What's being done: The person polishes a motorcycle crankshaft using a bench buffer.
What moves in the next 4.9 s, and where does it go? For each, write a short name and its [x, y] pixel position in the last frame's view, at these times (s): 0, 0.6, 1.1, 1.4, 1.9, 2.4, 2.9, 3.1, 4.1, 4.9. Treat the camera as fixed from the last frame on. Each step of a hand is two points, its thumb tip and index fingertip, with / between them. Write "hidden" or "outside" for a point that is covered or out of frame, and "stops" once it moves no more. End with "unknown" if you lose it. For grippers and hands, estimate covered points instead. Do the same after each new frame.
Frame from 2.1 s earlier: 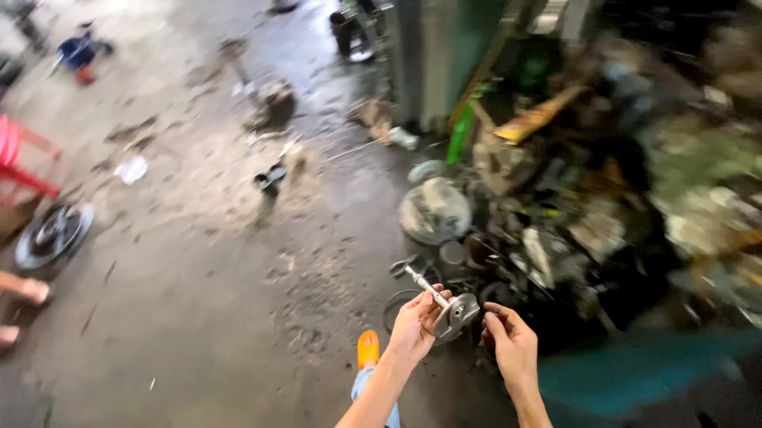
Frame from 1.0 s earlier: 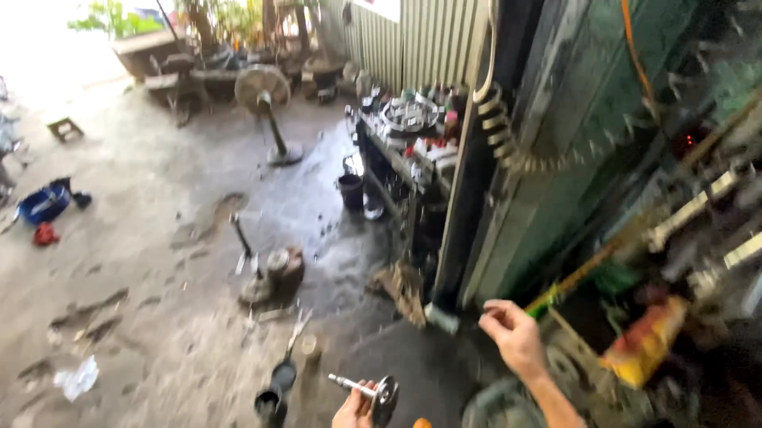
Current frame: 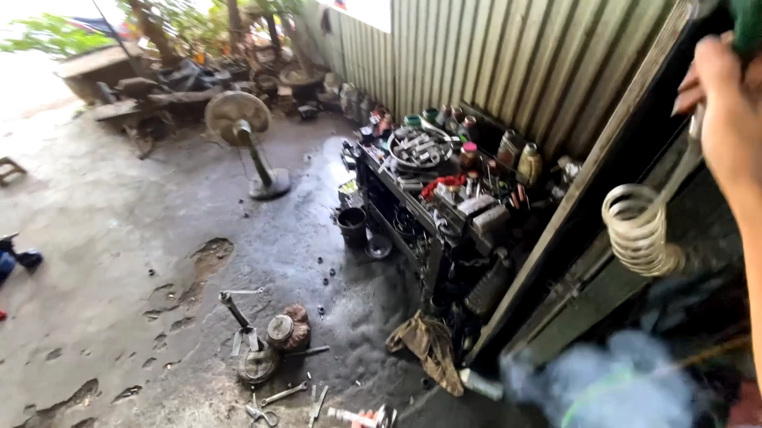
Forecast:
crankshaft half with stepped shaft: [369, 418] [391, 348] [391, 346] [390, 345] [389, 348] [390, 349] [390, 359] [393, 356] [395, 362] [418, 384]
air blow gun with coiled hose: [736, 42] [451, 402] [450, 377] [450, 374] [450, 377] [449, 381] [447, 393] [448, 393] [465, 426] [453, 397]
left hand: [351, 410]/[363, 399] [378, 334]/[387, 334] [383, 333]/[392, 336] [381, 346]/[392, 341] [382, 354]/[390, 344] [391, 343]/[394, 346] [380, 331]/[390, 351] [387, 334]/[393, 349] [389, 347]/[387, 335] [413, 369]/[406, 343]
right hand: [700, 67]/[692, 81] [451, 420]/[462, 427] [450, 395]/[467, 405] [447, 394]/[462, 410] [446, 397]/[466, 407] [445, 404]/[469, 420] [443, 415]/outside [444, 415]/outside outside [448, 413]/[466, 425]

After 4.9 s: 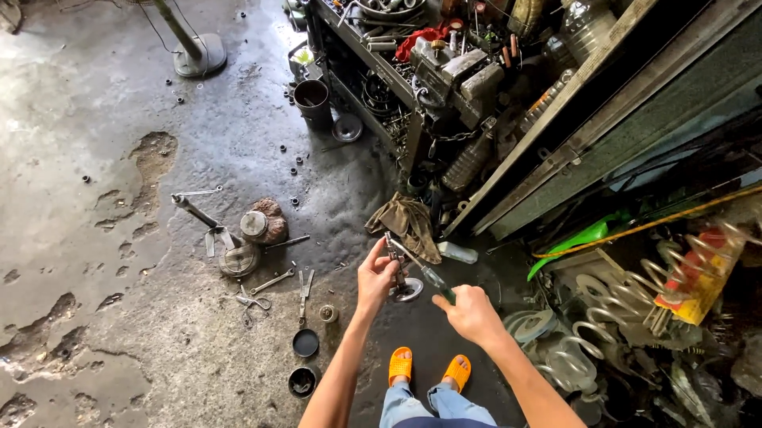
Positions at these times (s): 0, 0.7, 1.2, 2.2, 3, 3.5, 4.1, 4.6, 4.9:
crankshaft half with stepped shaft: [401, 275] [402, 275] [398, 277] [402, 277] [375, 255] stops
air blow gun with coiled hose: [441, 287] [444, 289] [445, 287] [439, 285] [437, 287] [441, 266] stops
left hand: [396, 262]/[385, 238] [400, 267]/[388, 238] [395, 271]/[387, 239] [399, 266]/[383, 238] [363, 245]/[345, 234] [375, 241]/[370, 247] [377, 242]/[375, 250] [362, 232]/[374, 248] [356, 231]/[369, 243]
right hand: [435, 299]/[452, 305] [441, 304]/[458, 313] [441, 302]/[455, 311] [435, 300]/[450, 309] [438, 305]/[466, 320] [434, 293]/[459, 296] [438, 293]/[458, 293] [444, 289]/[469, 292] [440, 289]/[465, 293]

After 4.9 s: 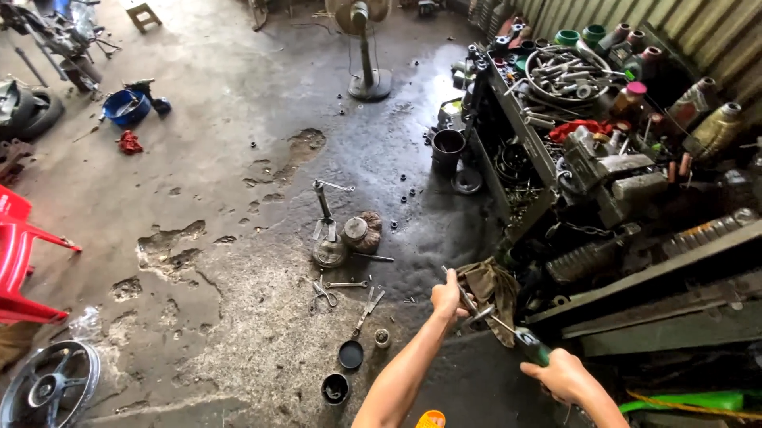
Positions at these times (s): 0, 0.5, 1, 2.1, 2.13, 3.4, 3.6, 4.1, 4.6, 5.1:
crankshaft half with stepped shaft: [469, 304] [465, 301] [462, 304] [477, 319] [477, 320] [469, 309] [458, 297] [459, 300] [458, 301] [472, 292]
air blow gun with coiled hose: [532, 346] [533, 343] [520, 350] [522, 375] [523, 373] [539, 352] [548, 361] [527, 343] [521, 345] [538, 342]
left hand: [459, 271]/[465, 289] [453, 270]/[460, 285] [451, 273]/[461, 293] [474, 301]/[482, 303] [474, 301]/[482, 303] [465, 293]/[461, 276] [447, 282]/[448, 278] [453, 281]/[452, 276] [442, 271]/[454, 290] [453, 264]/[469, 279]
right hand: [522, 367]/[549, 385] [517, 366]/[546, 381] [511, 371]/[543, 389] [511, 384]/[531, 397] [511, 383]/[532, 398] [527, 369]/[538, 385] [537, 379]/[562, 405] [515, 362]/[555, 385] [509, 365]/[542, 378] [523, 361]/[557, 373]

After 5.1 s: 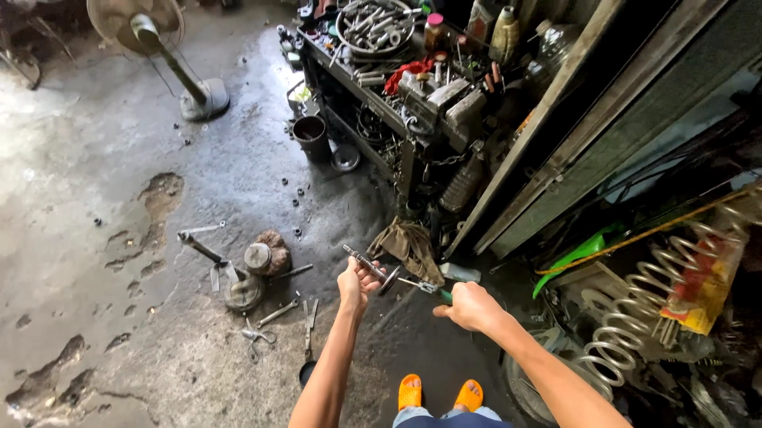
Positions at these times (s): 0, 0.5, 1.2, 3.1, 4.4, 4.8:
crankshaft half with stepped shaft: [377, 271] [381, 256] [381, 253] hidden outside outside
air blow gun with coiled hose: [439, 292] [446, 279] [446, 279] outside hidden hidden
left hand: [349, 256]/[369, 261] [366, 249]/[376, 246] [369, 249]/[379, 247] unknown
right hand: [434, 316]/[464, 309] [441, 301]/[475, 302] [441, 301]/[465, 300] outside outside outside

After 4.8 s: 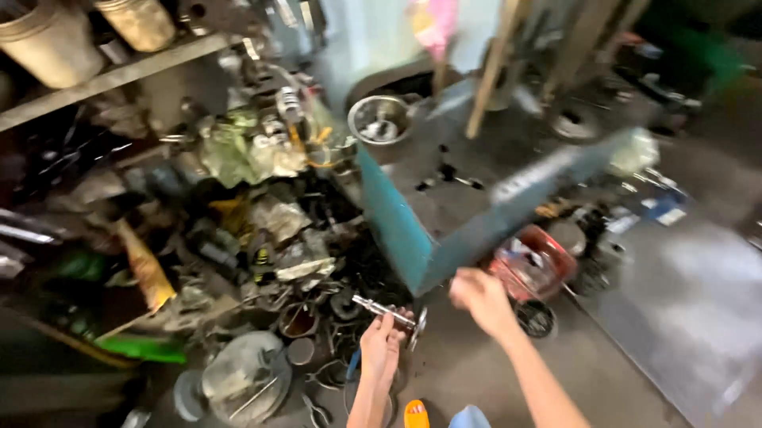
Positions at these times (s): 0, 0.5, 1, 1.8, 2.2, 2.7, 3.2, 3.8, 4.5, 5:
crankshaft half with stepped shaft: [399, 319] [401, 340] [403, 358] [480, 389] [516, 357] [529, 340] [531, 345] [528, 402] outside outside
steel bowl with small parts and wrench: [380, 120] [420, 91] [432, 138] [575, 338] [563, 310] [556, 310] [562, 299] [562, 299] hidden hidden
crankshaft half with smooth shaft: [381, 130] [418, 98] [432, 139] [576, 335] [564, 310] [558, 309] [559, 306] [616, 322] outside outside
right hand: [458, 285]/[457, 274] [431, 119]/[429, 132] [450, 166]/[452, 171] [575, 380]/[573, 381] [556, 346]/[557, 347] [552, 334]/[565, 343] [540, 316]/[539, 314] [591, 304]/[577, 305] outside outside

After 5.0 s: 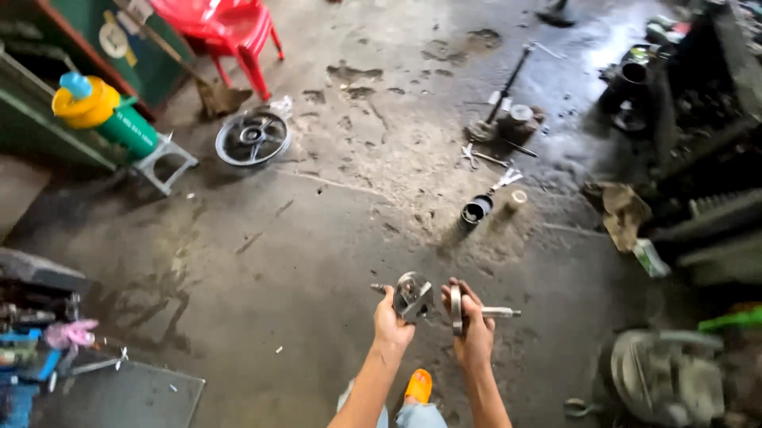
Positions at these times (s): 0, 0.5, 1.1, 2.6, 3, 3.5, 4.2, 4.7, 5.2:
crankshaft half with stepped shaft: [407, 296] [388, 170] [394, 74] outside outside outside outside outside outside
crankshaft half with smooth shaft: [463, 309] [417, 158] [416, 58] outside outside outside [463, 3] [481, 8] [481, 8]
left hand: [388, 285]/[405, 280] [375, 169]/[389, 163] [382, 73]/[389, 72] outside outside outside outside outside outside
right hand: [468, 300]/[462, 284] [421, 149]/[416, 143] [421, 52]/[417, 51] outside outside outside [460, 9]/[462, 13] [461, 10]/[463, 15] outside

